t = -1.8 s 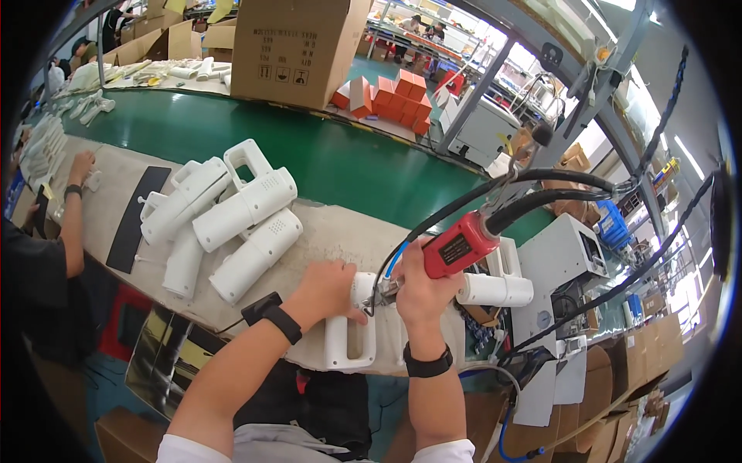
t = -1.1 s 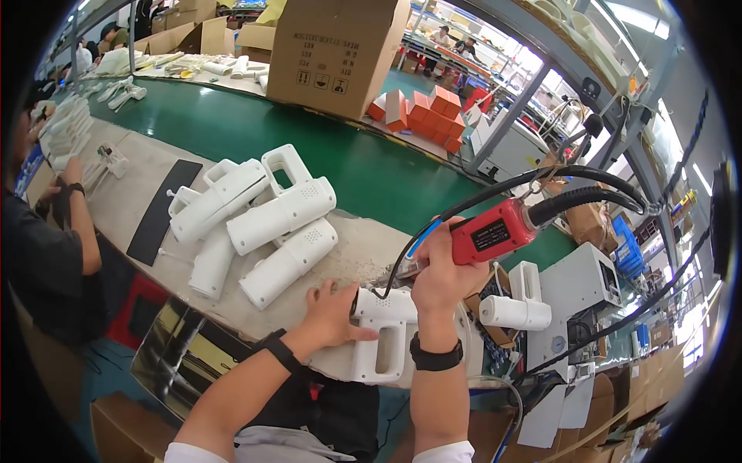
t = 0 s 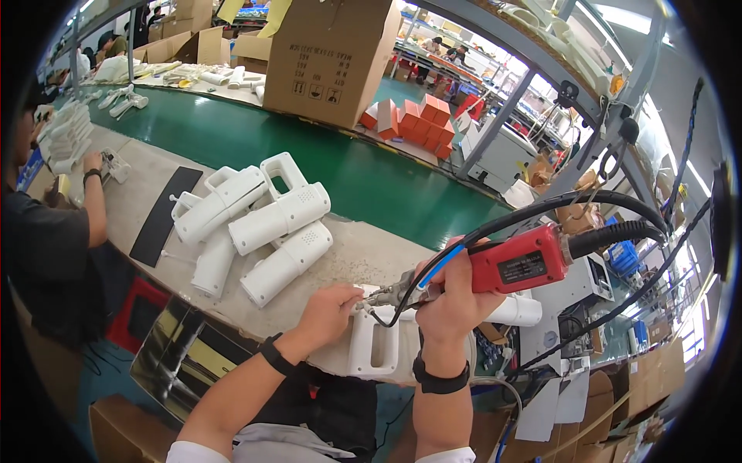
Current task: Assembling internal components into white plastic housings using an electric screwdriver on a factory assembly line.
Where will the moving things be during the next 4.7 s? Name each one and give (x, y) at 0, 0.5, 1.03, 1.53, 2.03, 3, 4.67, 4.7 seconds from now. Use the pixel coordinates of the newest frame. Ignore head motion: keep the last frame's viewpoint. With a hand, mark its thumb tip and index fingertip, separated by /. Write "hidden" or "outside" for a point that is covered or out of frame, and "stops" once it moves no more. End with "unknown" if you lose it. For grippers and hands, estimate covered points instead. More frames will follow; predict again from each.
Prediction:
red electric screwdriver: (510, 263) (510, 267) (504, 267) (499, 263) (481, 247) (443, 240) (445, 273) (451, 273)
left hand: (355, 299)/(361, 294) (344, 306)/(358, 295) (338, 315)/(363, 299) (344, 306)/(358, 299) (343, 298)/(350, 290) (372, 347)/(375, 339) stops
right hand: (456, 247)/(465, 237) (463, 254)/(472, 245) (452, 257)/(467, 245) (450, 250)/(461, 240) (437, 229)/(440, 228) (403, 226)/(407, 225) (410, 264)/(418, 258) (417, 264)/(425, 258)

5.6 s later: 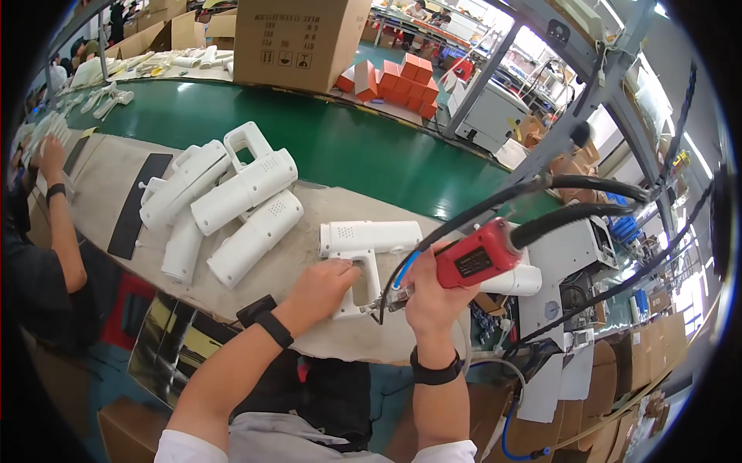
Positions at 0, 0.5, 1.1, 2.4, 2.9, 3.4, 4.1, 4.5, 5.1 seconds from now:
red electric screwdriver: (471, 257) (480, 271) (422, 262) (473, 222) stops
white plastic gun-shaped housing: (362, 247) (361, 245) (357, 243) (353, 250) (353, 250) (341, 267) (345, 402) outside hidden
left hand: (345, 280)/(351, 274) (346, 284)/(348, 279) (350, 285)/(356, 275) (320, 350)/(329, 339) (306, 298)/(297, 283) (322, 314)/(295, 269) (270, 431)/(276, 382) (257, 339)/(251, 299) (243, 293)/(249, 242)
right hand: (422, 246)/(430, 250) (404, 261)/(424, 245) (368, 256)/(380, 251) (602, 345)/(593, 341) (611, 313)/(607, 307) (434, 371)/(428, 372) (403, 417)/(391, 395) outside outside

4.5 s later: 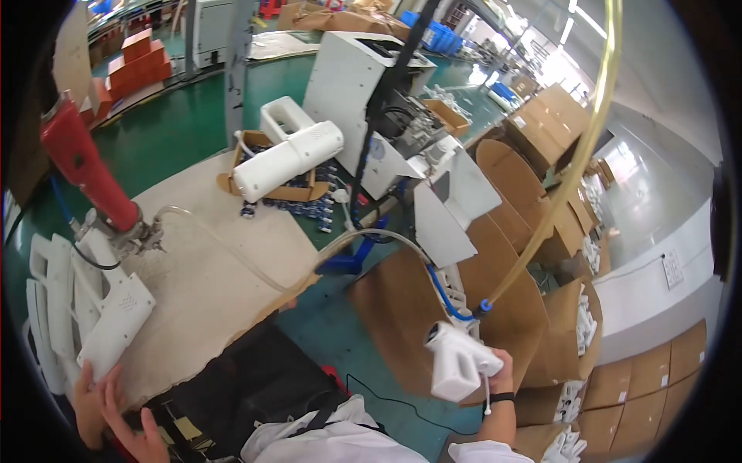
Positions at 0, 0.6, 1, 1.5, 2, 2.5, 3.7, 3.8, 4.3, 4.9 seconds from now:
red electric screwdriver: (87, 168) (87, 168) (87, 168) (142, 129) (140, 125) (119, 129) (139, 137) (135, 151) (129, 130) (125, 169)
white plastic gun-shaped housing: (116, 315) (116, 315) (158, 301) (184, 298) (171, 314) (165, 317) (173, 315) (173, 315) (174, 312) (175, 307)
left hand: (141, 405)/(108, 380) (117, 375)/(80, 336) (178, 371)/(137, 347) (206, 360)/(207, 317) (204, 300)/(177, 267) (181, 304)/(173, 280) (196, 303)/(165, 273) (196, 303)/(165, 273) (196, 302)/(168, 277) (168, 334)/(132, 293)
right hand: (495, 349)/(479, 347) (485, 338)/(479, 347) (234, 351)/(251, 258) (135, 157)/(147, 137) (115, 162)/(122, 158) (89, 175)/(98, 160) (116, 161)/(123, 164) (118, 166)/(124, 169) (105, 164)/(114, 165) (109, 188)/(119, 186)

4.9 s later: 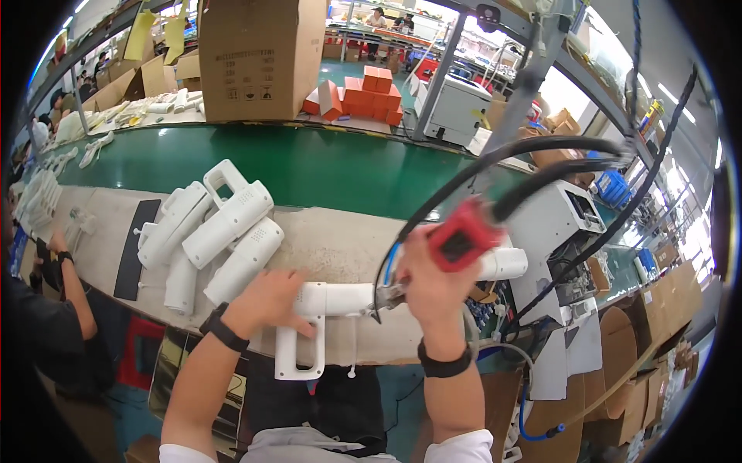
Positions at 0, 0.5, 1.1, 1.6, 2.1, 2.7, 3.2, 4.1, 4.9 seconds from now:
red electric screwdriver: (458, 240) (411, 192) (460, 210) (388, 224) (383, 187) (361, 195) (383, 203) (376, 221) (446, 243)
white plastic gun-shaped housing: (318, 307) (335, 309) (337, 294) (336, 292) (347, 301) (347, 301) (347, 292) (348, 294) (345, 258)
left hand: (317, 327)/(308, 279) (331, 328)/(315, 290) (337, 314)/(321, 272) (338, 310)/(321, 264) (336, 328)/(313, 278) (340, 324)/(318, 279) (342, 323)/(316, 266) (343, 322)/(314, 266) (336, 293)/(314, 254)
right hand: (412, 228)/(418, 231) (359, 185)/(365, 193) (396, 193)/(394, 199) (356, 223)/(360, 225) (345, 179)/(348, 184) (331, 191)/(333, 191) (338, 197)/(344, 201) (337, 219)/(345, 219) (399, 232)/(400, 234)

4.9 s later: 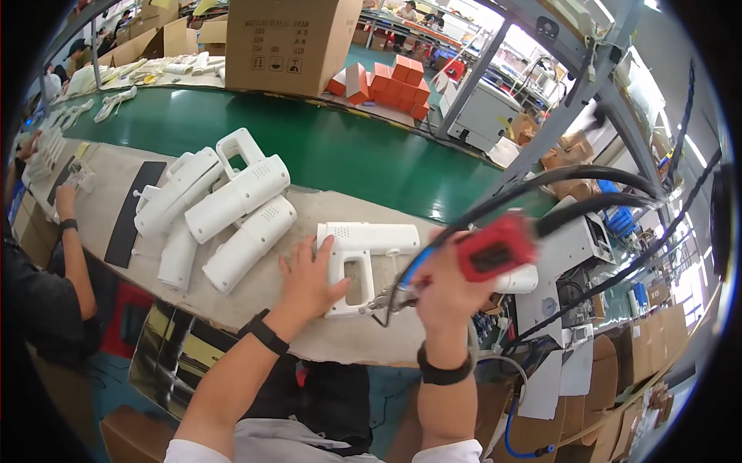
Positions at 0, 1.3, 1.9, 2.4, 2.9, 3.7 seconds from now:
red electric screwdriver: (489, 251) (518, 241) (448, 192) (448, 192) (448, 192) (454, 190)
white plastic gun-shaped housing: (358, 248) (363, 245) (309, 353) (472, 422) hidden hidden
white plastic gun-shaped housing: (179, 191) (179, 191) (179, 191) (179, 191) (180, 182) (242, 278)
left hand: (344, 283)/(326, 239) (348, 279)/(327, 236) (257, 385)/(254, 321) (222, 258)/(211, 206) (164, 230)/(164, 184) (229, 354)/(225, 318)
right hand: (436, 231)/(435, 234) (475, 222)/(480, 212) (386, 373)/(393, 345) outside/(503, 462) outside (439, 185)/(458, 169)

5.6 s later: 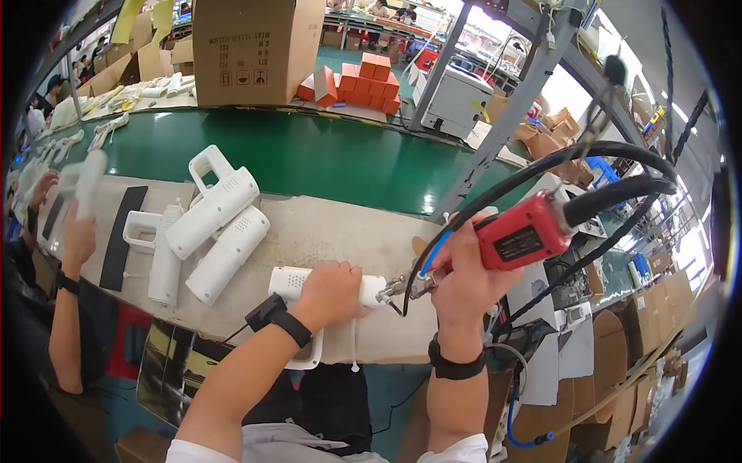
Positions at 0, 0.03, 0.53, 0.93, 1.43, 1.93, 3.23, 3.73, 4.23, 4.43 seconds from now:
red electric screwdriver: (516, 235) (521, 239) (433, 236) (504, 240) (416, 202) (410, 195) (404, 214) (400, 207) (334, 161) (320, 170)
white plastic gun-shaped housing: (318, 295) (320, 296) (306, 291) (325, 302) (330, 303) (337, 299) (333, 290) stops
left hand: (366, 307)/(352, 281) (366, 308)/(351, 282) (357, 316)/(348, 274) (335, 318)/(323, 281) (341, 322)/(330, 281) (341, 323)/(330, 285) (342, 308)/(326, 270) (324, 315)/(304, 265) (329, 318)/(305, 269) (328, 316)/(312, 275)
right hand: (448, 219)/(452, 218) (454, 221)/(459, 220) (410, 236)/(421, 228) (491, 203)/(482, 193) (428, 181)/(425, 175) (426, 182)/(427, 174) (385, 216)/(389, 217) (404, 198)/(406, 190) (335, 170)/(335, 171) (318, 181)/(319, 180)

